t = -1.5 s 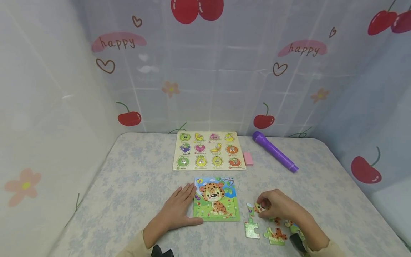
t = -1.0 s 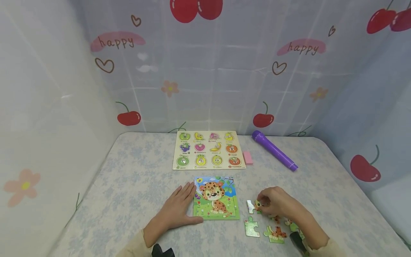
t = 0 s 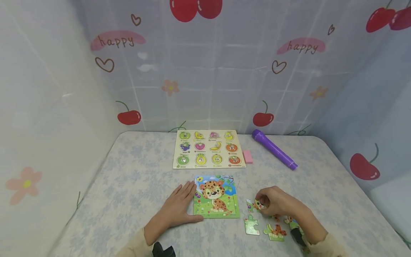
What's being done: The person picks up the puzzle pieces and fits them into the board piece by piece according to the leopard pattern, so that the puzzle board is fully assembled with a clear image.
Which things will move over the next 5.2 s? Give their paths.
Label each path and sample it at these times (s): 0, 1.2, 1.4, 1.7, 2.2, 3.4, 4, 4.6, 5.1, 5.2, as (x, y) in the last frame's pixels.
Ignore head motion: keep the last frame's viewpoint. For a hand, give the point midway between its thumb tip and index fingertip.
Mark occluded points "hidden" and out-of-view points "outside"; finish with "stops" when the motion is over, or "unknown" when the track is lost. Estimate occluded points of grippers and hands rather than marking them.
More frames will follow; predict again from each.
puzzle piece with leopard cheek and flowers: (254, 206) (255, 208) (255, 208) (255, 206) (253, 204) (210, 194) (203, 193) stops
right hand: (259, 208) (259, 211) (259, 211) (258, 209) (257, 206) (216, 200) (208, 198) stops

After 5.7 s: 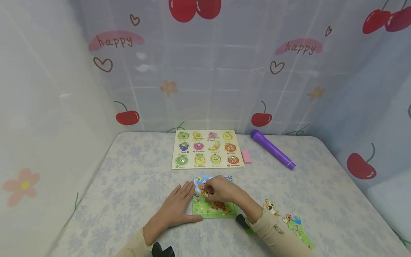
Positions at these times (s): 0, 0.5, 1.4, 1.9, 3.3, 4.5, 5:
right hand: (206, 197) (212, 197) (242, 204) (258, 207) (273, 211) stops

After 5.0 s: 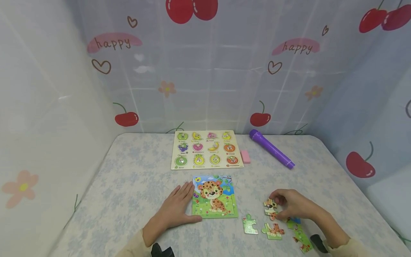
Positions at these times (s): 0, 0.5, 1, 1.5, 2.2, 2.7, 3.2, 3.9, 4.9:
puzzle piece with leopard nose: (271, 207) (261, 203) (247, 199) (237, 197) (216, 197) (213, 194) stops
right hand: (273, 209) (263, 203) (250, 199) (239, 197) (220, 196) (216, 194) stops

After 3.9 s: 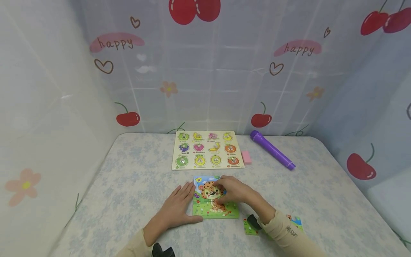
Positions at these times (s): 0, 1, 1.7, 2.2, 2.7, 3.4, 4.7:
right hand: (216, 195) (215, 196) (221, 194) (231, 195) (251, 195) (281, 210) (296, 221)

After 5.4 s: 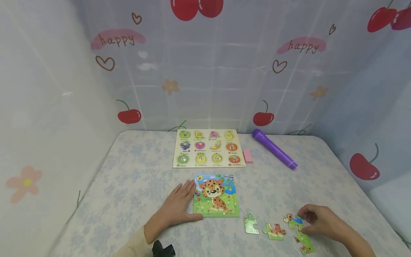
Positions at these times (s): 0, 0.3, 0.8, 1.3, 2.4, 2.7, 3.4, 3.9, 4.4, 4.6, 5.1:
blue and green puzzle piece: (295, 222) (295, 224) (294, 224) (292, 222) (292, 222) (292, 221) (290, 217) (272, 205) (249, 198) (239, 195) (228, 194)
right hand: (301, 224) (300, 225) (300, 226) (297, 224) (299, 228) (299, 226) (296, 220) (278, 208) (256, 198) (247, 195) (236, 194)

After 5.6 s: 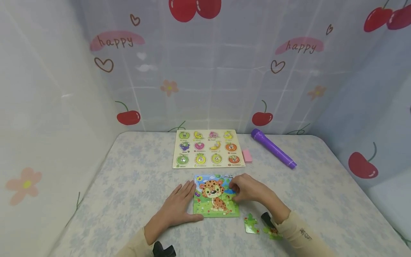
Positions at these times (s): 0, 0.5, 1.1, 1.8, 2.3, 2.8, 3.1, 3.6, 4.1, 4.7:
right hand: (233, 195) (233, 195) (231, 194) (232, 194) (236, 198) (244, 209) (248, 215) (251, 224) stops

